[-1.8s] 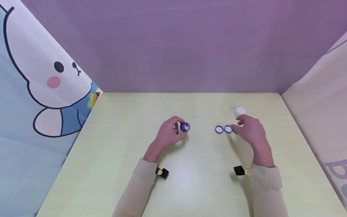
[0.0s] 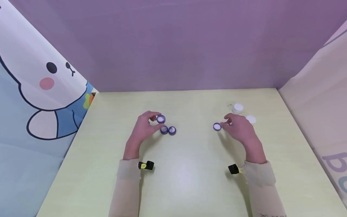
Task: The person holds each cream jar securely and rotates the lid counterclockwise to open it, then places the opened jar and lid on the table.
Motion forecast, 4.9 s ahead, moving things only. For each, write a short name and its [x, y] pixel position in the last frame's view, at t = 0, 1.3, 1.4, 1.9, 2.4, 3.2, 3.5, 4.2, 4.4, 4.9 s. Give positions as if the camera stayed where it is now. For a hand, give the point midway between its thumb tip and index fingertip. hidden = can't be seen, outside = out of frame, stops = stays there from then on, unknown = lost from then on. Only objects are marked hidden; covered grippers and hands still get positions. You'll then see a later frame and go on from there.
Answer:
small purple cream jar: [161, 119] [154, 125] [154, 126] [155, 127] stops
left hand: [161, 121] [154, 126] [154, 126] [156, 129] [156, 130] [155, 129] [153, 129] [155, 126] [161, 126] [180, 131]
right hand: [222, 121] [220, 122] [220, 122] [218, 123] [218, 123] [217, 124] [216, 124] [217, 123] [217, 122] [210, 125]

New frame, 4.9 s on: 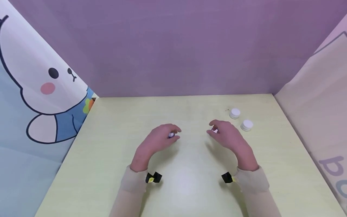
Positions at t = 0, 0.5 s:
left hand: [178, 135] [186, 141]

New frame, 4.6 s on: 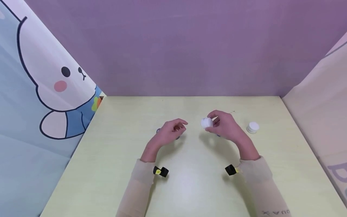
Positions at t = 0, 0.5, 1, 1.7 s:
white cream jar: [205, 124] [199, 125] [200, 127] [190, 130]
white jar lid: [209, 122] [202, 123] [203, 125] [194, 130]
right hand: [206, 124] [200, 126] [200, 128] [191, 133]

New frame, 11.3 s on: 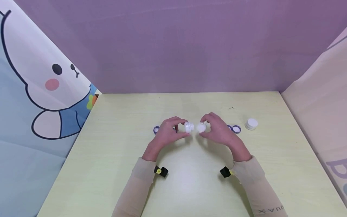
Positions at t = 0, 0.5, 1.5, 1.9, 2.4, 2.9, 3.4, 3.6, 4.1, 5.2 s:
white jar lid: [201, 127] [205, 124] [213, 127] [218, 129] [223, 131] [224, 133] [225, 134] stops
right hand: [200, 128] [203, 126] [211, 128] [217, 130] [222, 132] [223, 134] [224, 135] stops

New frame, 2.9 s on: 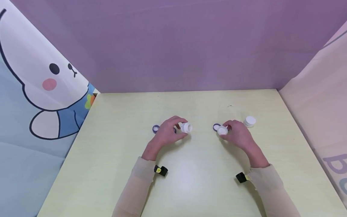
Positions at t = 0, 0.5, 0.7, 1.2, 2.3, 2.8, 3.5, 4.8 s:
white cream jar: [187, 128] [186, 128] [186, 128] [186, 127] [184, 127] [184, 125] [182, 121] [172, 124]
left hand: [186, 129] [185, 129] [185, 128] [185, 128] [183, 129] [184, 127] [182, 122] [173, 125]

